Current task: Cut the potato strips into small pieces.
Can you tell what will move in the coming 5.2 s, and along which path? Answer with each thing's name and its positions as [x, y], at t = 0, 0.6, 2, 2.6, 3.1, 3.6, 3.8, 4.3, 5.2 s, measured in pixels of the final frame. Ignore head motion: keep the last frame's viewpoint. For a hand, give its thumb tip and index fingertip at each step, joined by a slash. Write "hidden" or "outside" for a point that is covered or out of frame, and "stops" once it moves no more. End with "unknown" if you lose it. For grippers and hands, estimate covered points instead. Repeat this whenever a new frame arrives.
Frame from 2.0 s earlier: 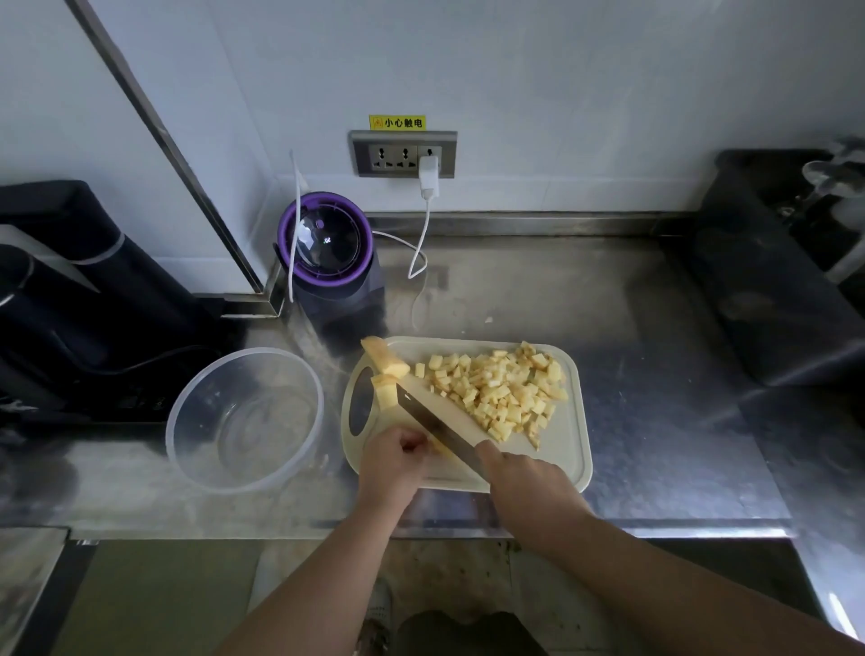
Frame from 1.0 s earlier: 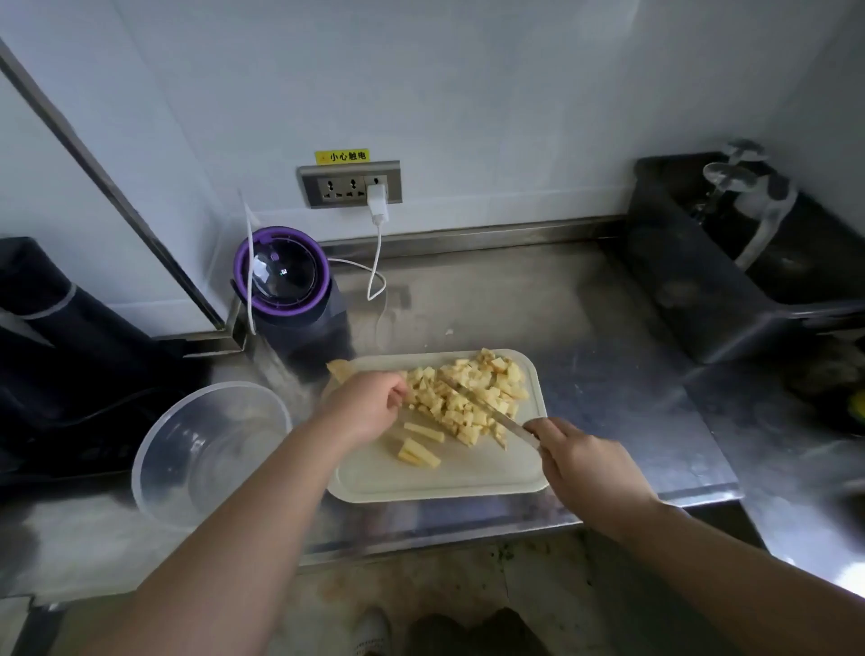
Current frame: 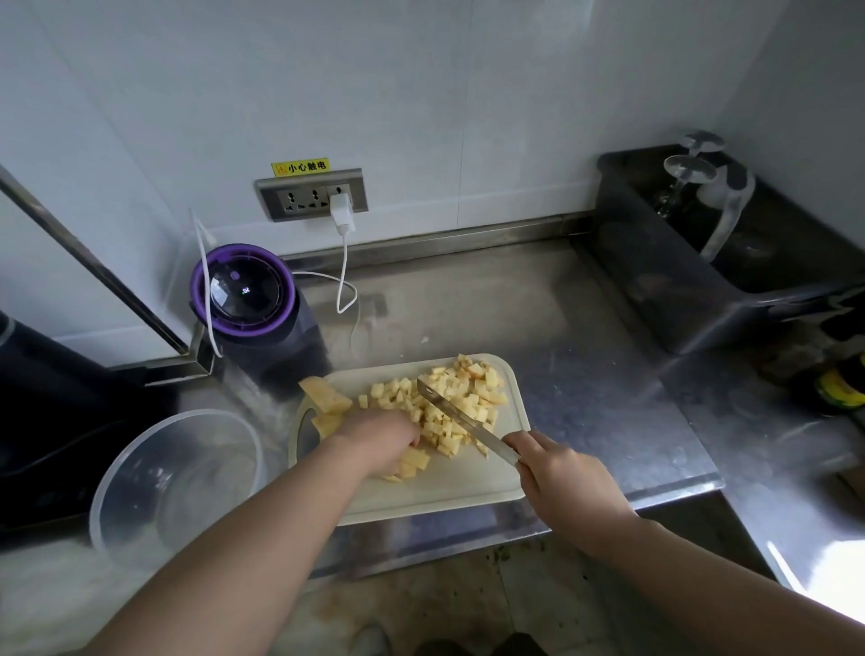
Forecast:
kitchen cleaver: [473, 426] [440, 445] [452, 479] [459, 449] [409, 471] [439, 459] [437, 452] [429, 457] [432, 450]
bunch of potato strips: [408, 463] [379, 471] [373, 466] [378, 456] [361, 467] [391, 460] [389, 465] stops
left hand: [399, 459]/[414, 439] [377, 464]/[371, 441] [422, 468]/[414, 457] [383, 445]/[374, 422] [372, 474]/[359, 440] [395, 465]/[385, 446] [399, 463]/[386, 442] [383, 449]/[383, 450] [398, 464]/[381, 437]
right hand: [514, 446]/[494, 419] [486, 468]/[465, 440] [490, 535]/[473, 494] [499, 493]/[487, 459] [449, 522]/[437, 491] [479, 510]/[466, 479] [482, 501]/[466, 472] [470, 512]/[456, 477] [471, 503]/[456, 462]

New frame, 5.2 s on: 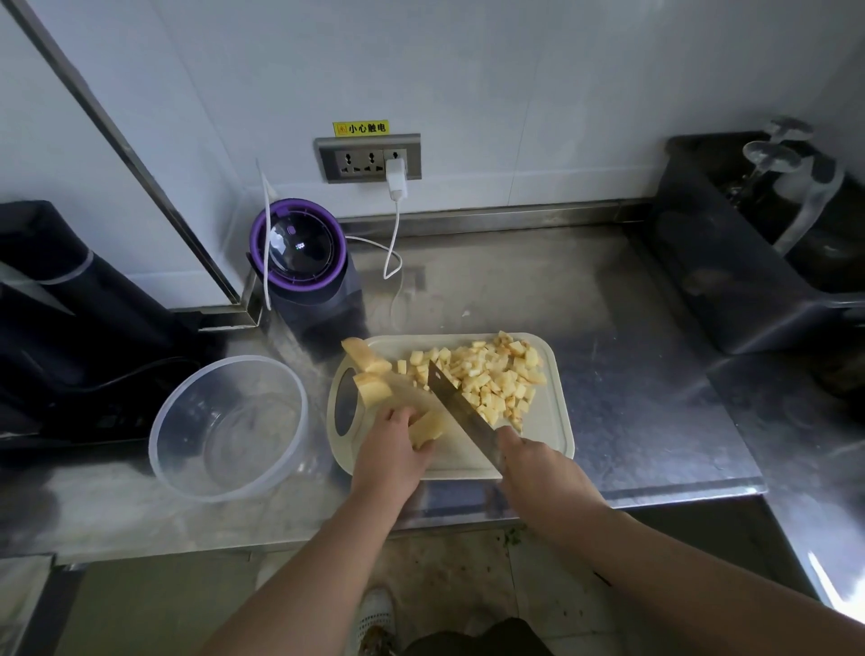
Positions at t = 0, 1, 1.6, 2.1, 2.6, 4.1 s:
kitchen cleaver: [469, 419] [445, 427] [437, 439] [436, 438] [493, 404] [512, 372]
bunch of potato strips: [426, 429] [419, 431] [415, 437] [414, 437] [450, 411] hidden
left hand: [434, 429]/[418, 403] [429, 430]/[418, 411] [423, 436]/[412, 431] [424, 441]/[412, 431] [457, 414]/[448, 402] [368, 388]/[364, 361]
right hand: [504, 475]/[493, 434] [484, 482]/[470, 444] [486, 487]/[464, 451] [473, 494]/[461, 454] [530, 442]/[514, 412] [549, 394]/[516, 364]

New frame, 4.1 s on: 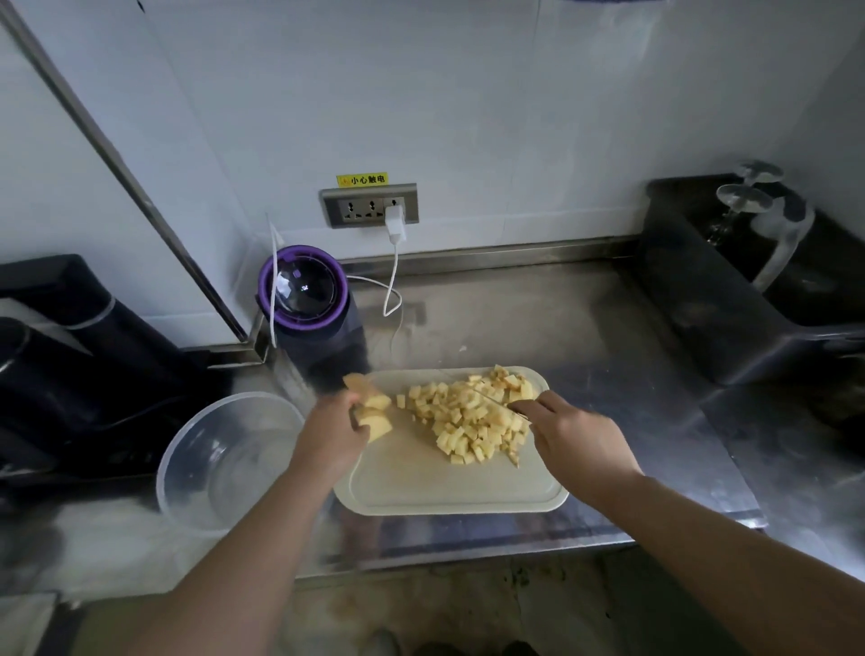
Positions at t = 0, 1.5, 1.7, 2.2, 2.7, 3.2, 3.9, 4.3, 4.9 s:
kitchen cleaver: [503, 406] [465, 463] [456, 464] [463, 471] [462, 465] [448, 462] [444, 464] [433, 460] [429, 457]
short potato chunk: [374, 425] [405, 465] [405, 464] [415, 467] [415, 467] [414, 455] [417, 460] stops
left hand: [365, 424]/[362, 397] [399, 486]/[409, 421] [414, 472]/[392, 437] [412, 477]/[410, 437] [432, 487]/[399, 449] [417, 457]/[414, 455] [409, 461]/[408, 453] stops
right hand: [539, 426]/[507, 397] [502, 489]/[487, 473] [494, 490]/[480, 470] [504, 489]/[488, 480] [502, 488]/[486, 467] [486, 493]/[472, 468] [474, 508]/[463, 477] [476, 514]/[455, 473] [461, 518]/[447, 475]

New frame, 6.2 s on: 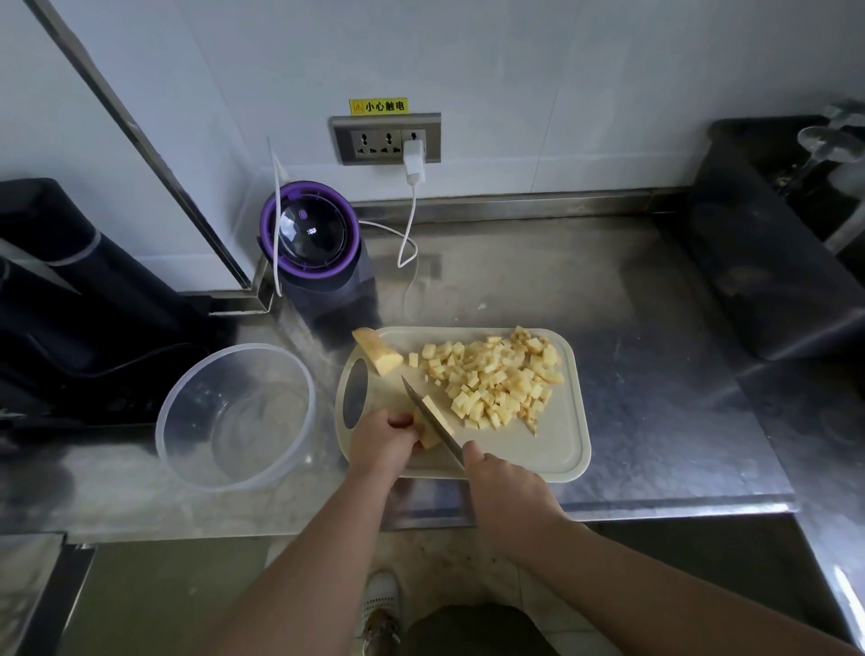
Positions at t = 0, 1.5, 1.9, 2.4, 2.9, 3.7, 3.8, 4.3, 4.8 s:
kitchen cleaver: [438, 426] [433, 433] [475, 396] [508, 400] [478, 410] [447, 433] [447, 433] [453, 419] [438, 440]
left hand: [421, 426]/[415, 417] [416, 429]/[413, 419] [397, 413]/[402, 386] [420, 410]/[445, 392] [442, 443]/[424, 413] [435, 437]/[418, 420] [434, 436]/[418, 420] [435, 439]/[421, 414] [426, 444]/[410, 431]
right hand: [467, 491]/[456, 444] [461, 491]/[448, 444] [511, 458]/[503, 417] [534, 452]/[530, 414] [519, 465]/[506, 427] [493, 484]/[477, 446] [488, 485]/[473, 444] [492, 473]/[478, 438] [475, 494]/[459, 451]

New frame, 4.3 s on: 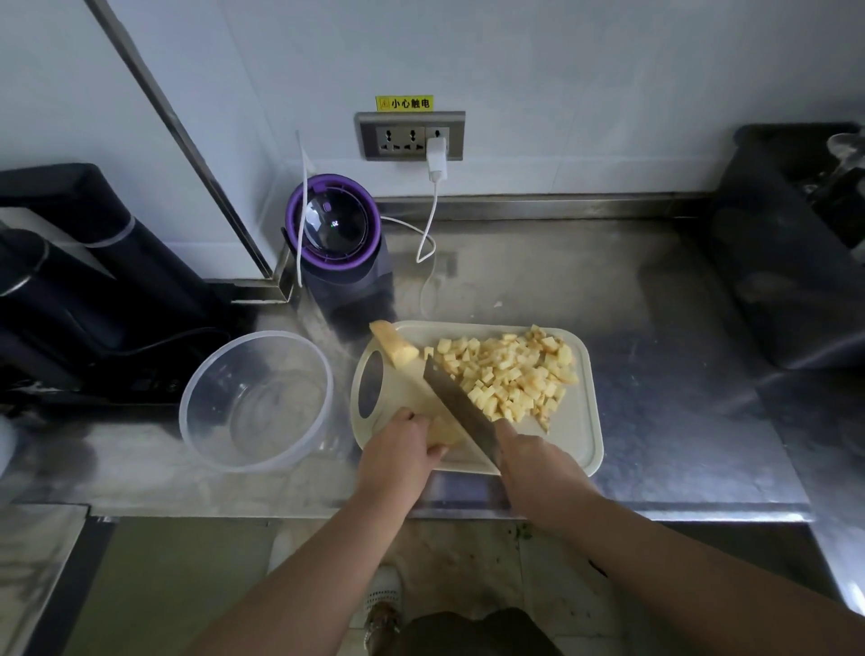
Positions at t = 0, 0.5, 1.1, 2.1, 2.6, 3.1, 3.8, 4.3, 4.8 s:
kitchen cleaver: [466, 413] [452, 432] [459, 420] [483, 407] [466, 415] [442, 429] [430, 430] [481, 420] [502, 391]
short potato chunk: [442, 433] [436, 429] [436, 434] [457, 421] [434, 432] [419, 431] [417, 433] [460, 413] hidden
left hand: [448, 432]/[435, 408] [439, 437]/[423, 423] [437, 441]/[429, 417] [455, 427]/[447, 408] [435, 437]/[421, 416] [425, 428]/[409, 419] [417, 425]/[412, 425] [453, 410]/[450, 400] [459, 394]/[456, 383]
right hand: [504, 467]/[491, 433] [487, 487]/[473, 444] [487, 470]/[482, 431] [513, 450]/[508, 423] [499, 457]/[492, 424] [474, 483]/[460, 435] [462, 492]/[451, 448] [515, 478]/[505, 437] [542, 446]/[528, 405]

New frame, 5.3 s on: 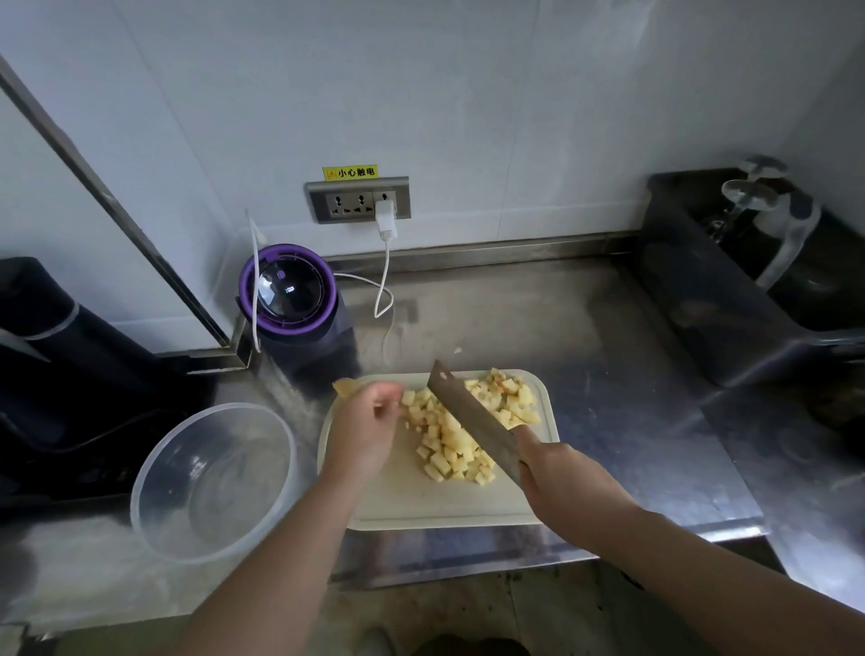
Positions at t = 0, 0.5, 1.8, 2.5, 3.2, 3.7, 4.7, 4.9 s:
kitchen cleaver: [478, 422] [442, 474] [452, 447] [462, 431] [459, 433] [509, 426] [459, 419] [445, 431]
long potato wedge: [346, 388] [363, 401] [390, 479] [402, 464] [398, 474] [399, 474] [400, 473] [412, 498]
pile of diced potato: [468, 423] [471, 419] [460, 403] [460, 397] [457, 404] [462, 400] [462, 410] [462, 410]
left hand: [393, 400]/[401, 383] [372, 418]/[370, 381] [383, 480]/[395, 449] [393, 466]/[399, 433] [402, 471]/[382, 437] [492, 402]/[501, 398] [406, 448]/[391, 438] [415, 484]/[397, 456]
right hand: [517, 462]/[502, 431] [496, 483]/[468, 459] [489, 439]/[478, 434] [504, 423]/[497, 424] [519, 434]/[478, 415] [565, 464]/[529, 445] [501, 437]/[487, 434] [484, 451]/[471, 449]

